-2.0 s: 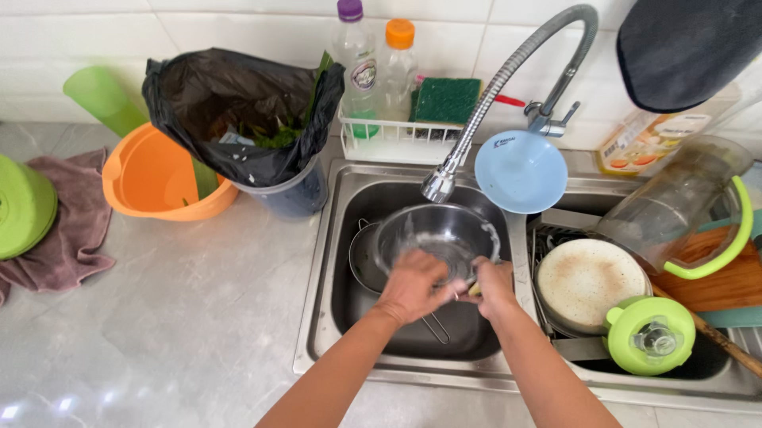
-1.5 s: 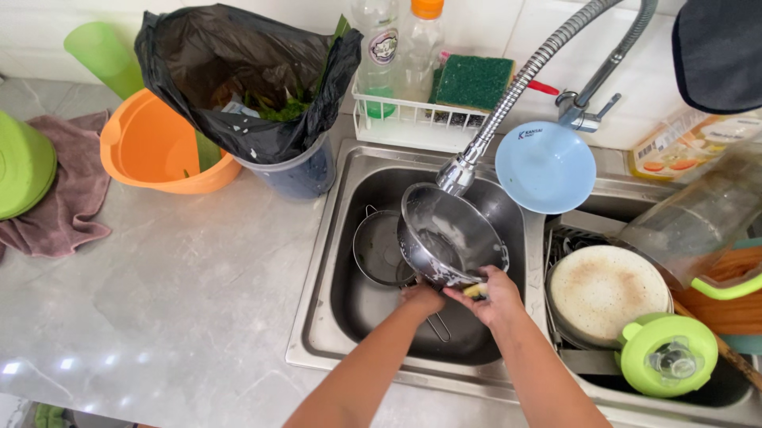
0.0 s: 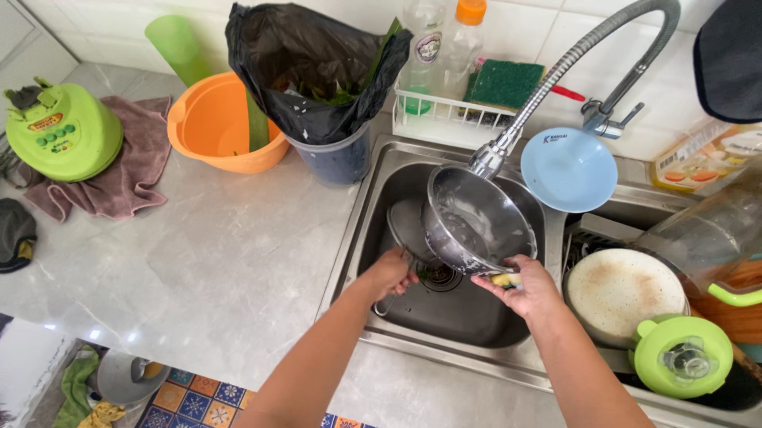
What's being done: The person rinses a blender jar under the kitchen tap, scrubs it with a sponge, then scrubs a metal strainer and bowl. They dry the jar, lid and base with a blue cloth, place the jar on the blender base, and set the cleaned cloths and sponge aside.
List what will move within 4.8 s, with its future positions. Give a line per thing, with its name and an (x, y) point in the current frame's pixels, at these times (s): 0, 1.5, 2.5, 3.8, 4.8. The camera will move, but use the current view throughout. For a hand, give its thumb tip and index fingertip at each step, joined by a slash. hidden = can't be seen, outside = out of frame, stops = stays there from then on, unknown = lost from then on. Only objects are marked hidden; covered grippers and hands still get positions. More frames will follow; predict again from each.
steel bowl: (479, 221) (462, 259) (449, 232) stops
metal mesh strainer: (412, 228) (429, 208) (446, 217) (467, 243) (461, 237)
yellow and green soapy sponge: (504, 281) (485, 297) (434, 212) (498, 210) (498, 217)
left hand: (404, 265)/(413, 250) (400, 249)/(412, 253) (409, 262)/(426, 255) (424, 265)/(439, 267) (421, 275)/(437, 268)
right hand: (511, 259)/(504, 262) (482, 263)/(496, 276) (444, 232)/(436, 216) (511, 215)/(502, 204) (499, 214)/(487, 202)

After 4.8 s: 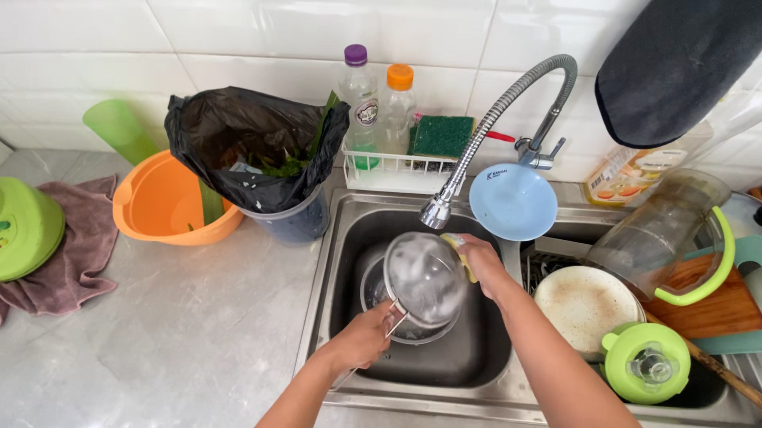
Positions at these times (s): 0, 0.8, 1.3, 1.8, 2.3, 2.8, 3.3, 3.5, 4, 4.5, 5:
metal mesh strainer: (425, 278) (415, 264) (420, 253) (415, 252) (425, 261) (438, 270) (434, 267) (426, 255) (430, 263) (425, 275) (428, 263)
yellow and green soapy sponge: (458, 250) (431, 281) (434, 284) (462, 241) (419, 249) (432, 237) (434, 239) (416, 295) (444, 246) (512, 211) (512, 211)
chrome tap lever: (556, 150) (556, 150) (556, 150) (556, 150) (556, 150) (556, 150) (556, 150) (556, 150) (556, 150) (555, 151) (550, 165)
left hand: (391, 322)/(406, 311) (388, 303)/(400, 308) (389, 317)/(388, 295) (393, 319)/(399, 301) (403, 326)/(408, 319) (406, 325)/(415, 316) (394, 319)/(408, 308) (389, 314)/(401, 300) (389, 308)/(403, 296) (399, 292)/(391, 310) (408, 282)/(403, 295)
right hand: (459, 247)/(446, 236) (452, 314)/(433, 297) (437, 259)/(442, 259) (472, 254)/(472, 237) (419, 250)/(419, 242) (437, 241)/(438, 230) (443, 262)/(439, 250) (416, 291)/(414, 280) (453, 253)/(450, 244) (553, 163)/(567, 140) (522, 189)/(515, 183)

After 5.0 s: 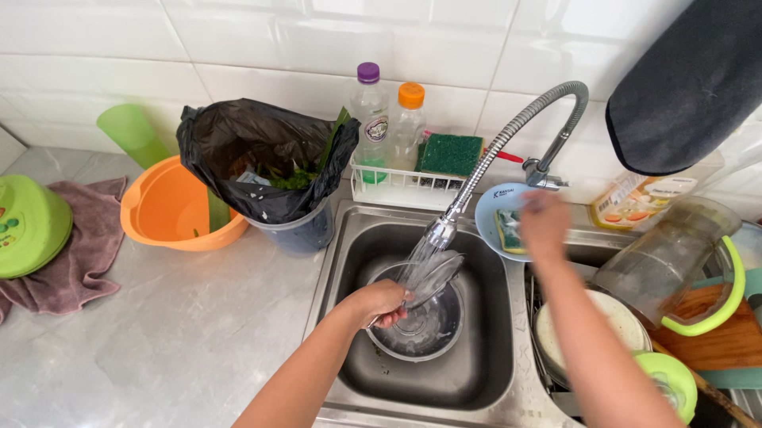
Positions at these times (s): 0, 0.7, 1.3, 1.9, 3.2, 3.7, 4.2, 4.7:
metal mesh strainer: (432, 277) (425, 253) (428, 290) (428, 280) (411, 262) (423, 276) (418, 274) (408, 278)
flexible chrome faucet spout: (495, 145) (495, 145) (495, 152) (486, 150) (505, 157) (501, 152) (507, 157) (494, 152)
left hand: (411, 295)/(406, 308) (415, 292)/(418, 295) (397, 300)/(398, 307) (381, 310)/(393, 308) (363, 299)/(380, 296) (366, 319)/(384, 309) (363, 320)/(380, 308) (363, 317)/(377, 307)
right hand: (531, 206)/(523, 200) (400, 266)/(395, 275) (463, 235)/(462, 195) (447, 219)/(454, 198) (459, 242)/(466, 223) (450, 220)/(457, 199) (452, 233)/(457, 212) (411, 267)/(427, 234)

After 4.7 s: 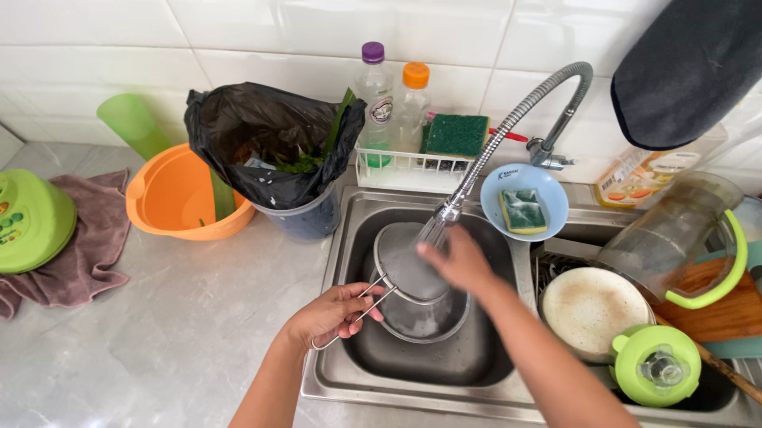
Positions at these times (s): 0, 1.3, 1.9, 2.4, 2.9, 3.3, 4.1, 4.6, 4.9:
steel bowl: (420, 309) (420, 309) (420, 309) (420, 309) (420, 309) (420, 309) (423, 279) (424, 265) (434, 279)
metal mesh strainer: (414, 262) (402, 259) (504, 255) (602, 304) (574, 318) stops
left hand: (371, 301)/(384, 291) (393, 301)/(402, 293) (556, 352)/(546, 333) (564, 291)/(570, 297) (489, 268)/(496, 270) (417, 247)/(424, 243) (398, 259)/(388, 246) (371, 258)/(378, 260) (381, 249)/(403, 258)
right hand: (417, 251)/(432, 218) (420, 276)/(435, 254) (537, 312)/(531, 286) (656, 340)/(641, 302) (644, 336)/(613, 306) (472, 330)/(455, 314) (432, 268)/(428, 264) (464, 247)/(463, 246) (473, 263)/(463, 257)

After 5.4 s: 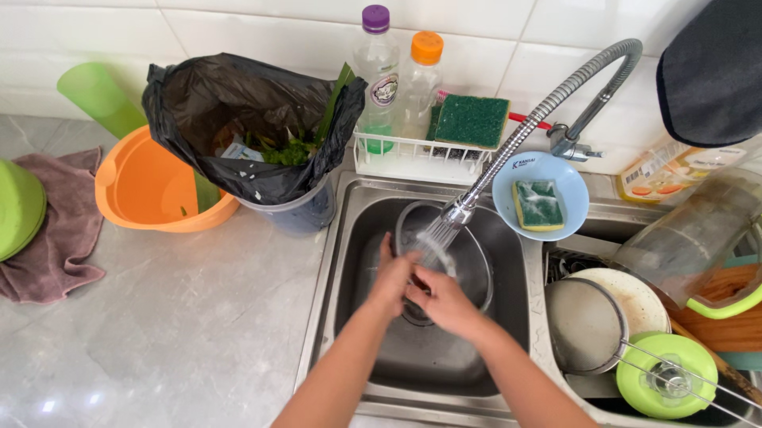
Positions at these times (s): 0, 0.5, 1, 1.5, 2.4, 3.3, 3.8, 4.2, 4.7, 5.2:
steel bowl: (445, 259) (439, 281) (435, 254) (429, 260) (434, 271) (625, 301) (602, 312) (597, 315) (657, 332) (632, 387)
chrome tap lever: (591, 153) (591, 153) (591, 153) (591, 153) (583, 147) (596, 138) (596, 138) (596, 138) (596, 138) hidden
left hand: (418, 250)/(388, 232) (392, 256)/(400, 255) (408, 227)/(396, 203) (445, 304)/(400, 239) (434, 273)/(418, 215) (594, 381)/(625, 328) (618, 375)/(622, 321) (622, 375)/(628, 332) outside outside
right hand: (406, 289)/(402, 275) (421, 216)/(422, 208) (446, 314)/(425, 286) (447, 228)/(441, 220) (604, 134)/(603, 124) (745, 323)/(738, 316) (679, 305)/(670, 302) (679, 318)/(671, 294) outside/(738, 416) outside

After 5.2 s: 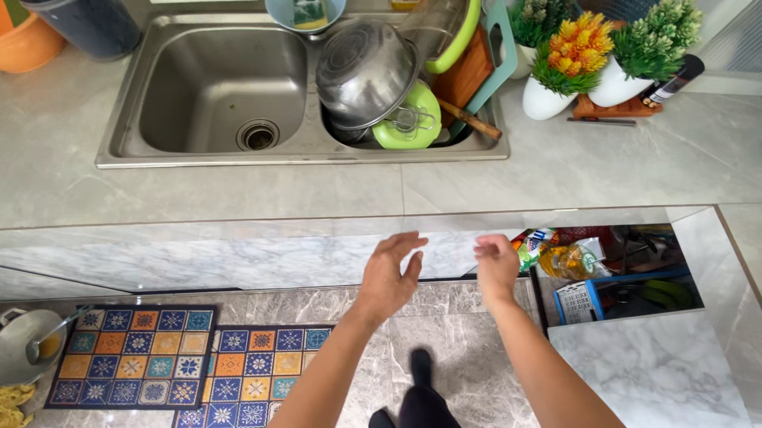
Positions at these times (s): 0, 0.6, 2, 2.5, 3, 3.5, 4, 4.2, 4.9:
marble-pattern sliding cabinet door: (446, 254) (441, 256) (439, 256) (475, 266) (470, 256) stops
marble-pattern sliding cabinet door: (244, 262) (244, 262) (244, 262) (244, 262) (244, 262) (265, 250) (211, 248) (201, 249) (186, 258)
left hand: (417, 257)/(425, 241) (434, 277)/(431, 258) (415, 279)/(400, 262) (488, 275)/(476, 259) (503, 280)/(490, 262) (363, 291)/(351, 278) (310, 293)/(298, 281) (303, 292)/(292, 281) (315, 275)/(312, 261)
right hand: (481, 252)/(479, 243) (512, 259)/(519, 237) (474, 248)/(477, 243) (600, 247)/(604, 244) (606, 267)/(609, 268) (392, 270)/(387, 246) (322, 267)/(318, 237) (309, 265)/(304, 237) (368, 231)/(363, 224)

